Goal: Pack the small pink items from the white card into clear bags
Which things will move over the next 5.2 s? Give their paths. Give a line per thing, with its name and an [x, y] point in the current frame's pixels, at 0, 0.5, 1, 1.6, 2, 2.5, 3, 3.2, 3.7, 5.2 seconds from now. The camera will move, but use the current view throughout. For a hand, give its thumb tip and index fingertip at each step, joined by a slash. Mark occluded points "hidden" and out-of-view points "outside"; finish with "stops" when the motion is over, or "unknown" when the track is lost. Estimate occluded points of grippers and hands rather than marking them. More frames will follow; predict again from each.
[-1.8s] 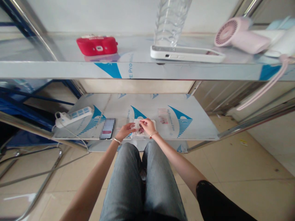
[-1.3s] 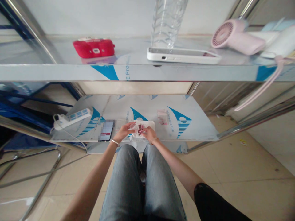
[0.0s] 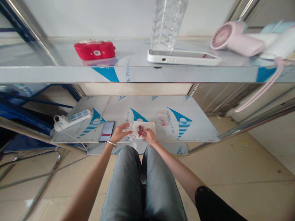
small clear plastic bag: [135, 130] [135, 130] [136, 130] [138, 129] [139, 129] [136, 130] [136, 131] [136, 131] [138, 133] [140, 143]
left hand: [133, 131]/[131, 125] [133, 132]/[132, 124] [137, 132]/[136, 124] [139, 132]/[139, 124] [138, 133]/[139, 125] [136, 134]/[135, 127] [135, 134]/[134, 128] [137, 135]/[136, 128] [137, 137]/[137, 130] [138, 130]/[141, 128]
right hand: [141, 136]/[142, 134] [142, 135]/[142, 134] [145, 128]/[145, 129] [142, 121]/[143, 121] [142, 122]/[141, 122] [140, 136]/[141, 135] [140, 136]/[140, 137] [142, 129]/[141, 130] [141, 129]/[139, 125] [148, 152]/[147, 151]

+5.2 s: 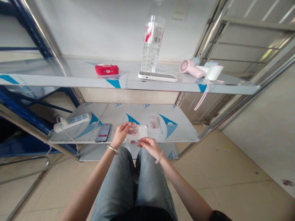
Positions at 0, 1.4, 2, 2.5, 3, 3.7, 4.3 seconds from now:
small clear plastic bag: [133, 135] [141, 136] [141, 137] [143, 138] [149, 141] [151, 133] [155, 128]
left hand: [132, 123]/[134, 124] [138, 131]/[137, 133] [142, 134]/[142, 135] [144, 133]/[145, 137] [150, 138]/[151, 142] [152, 128]/[153, 131] [155, 124]/[154, 127]
right hand: [139, 142]/[138, 143] [145, 132]/[145, 132] [143, 132]/[142, 133] [144, 134]/[144, 134] [148, 138]/[151, 140] [153, 131]/[150, 131] [156, 126]/[156, 128]

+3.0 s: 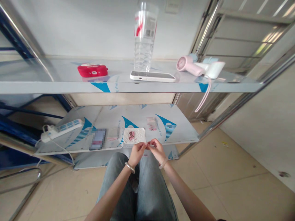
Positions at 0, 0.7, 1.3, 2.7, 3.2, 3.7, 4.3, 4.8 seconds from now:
small clear plastic bag: [147, 148] [149, 138] [153, 132] [150, 127] stops
small clear plastic bag: hidden hidden hidden hidden hidden [113, 134] [113, 139] [128, 138]
left hand: [148, 144]/[149, 148] [149, 132]/[151, 135] [152, 127]/[152, 130] unknown
right hand: [146, 144]/[149, 146] [151, 135]/[148, 135] [154, 129]/[154, 131] [155, 123]/[160, 123] [151, 132]/[155, 127] [142, 149]/[139, 146] [133, 147]/[132, 142] [128, 139]/[125, 135]

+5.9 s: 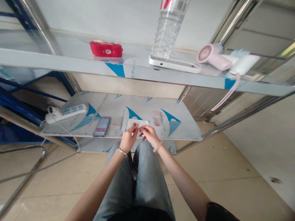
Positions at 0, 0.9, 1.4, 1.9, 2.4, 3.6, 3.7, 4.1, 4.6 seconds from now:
small clear plastic bag: [138, 131] [137, 129] [137, 132] [139, 136] [133, 132] [134, 127] [133, 127] [130, 125] [130, 125]
left hand: [137, 130]/[139, 131] [137, 130]/[136, 130] [134, 131]/[134, 133] [138, 142]/[140, 130] [135, 137]/[134, 128] [135, 129]/[133, 124] [134, 128]/[132, 124] [131, 127]/[129, 122] [131, 126]/[128, 122]
right hand: [139, 128]/[139, 130] [139, 128]/[136, 130] [139, 131]/[137, 129] [139, 138]/[140, 132] [141, 128]/[139, 128] [136, 121]/[135, 122] [138, 121]/[138, 121] [134, 123]/[135, 123] [134, 118]/[133, 119]

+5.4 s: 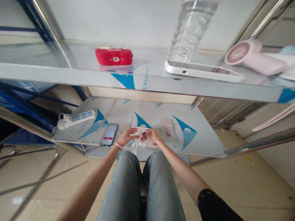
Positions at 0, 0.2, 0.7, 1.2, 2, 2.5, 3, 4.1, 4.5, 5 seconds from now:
right hand: [149, 133]/[145, 132] [148, 133]/[145, 133] [147, 128]/[147, 129] [146, 130]/[145, 130] [143, 141]/[143, 141] [143, 142]/[142, 141] [143, 132]/[142, 133] [143, 141]/[143, 142] [142, 132]/[142, 133] [140, 131]/[141, 132]

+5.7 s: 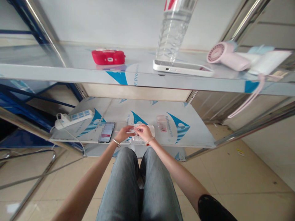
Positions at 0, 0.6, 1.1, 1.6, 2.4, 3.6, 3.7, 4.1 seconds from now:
small clear plastic bag: [136, 131] [135, 132] [136, 132] [134, 133] [136, 132] [144, 142] stops
left hand: [135, 135]/[134, 128] [135, 134]/[134, 129] [135, 136]/[134, 129] [134, 135]/[132, 129] [136, 135]/[134, 129] [142, 134]/[140, 135] stops
right hand: [135, 130]/[134, 130] [143, 133]/[142, 133] [140, 136]/[141, 136] [138, 136]/[139, 135] [137, 126]/[138, 125] [149, 135]/[149, 134] stops

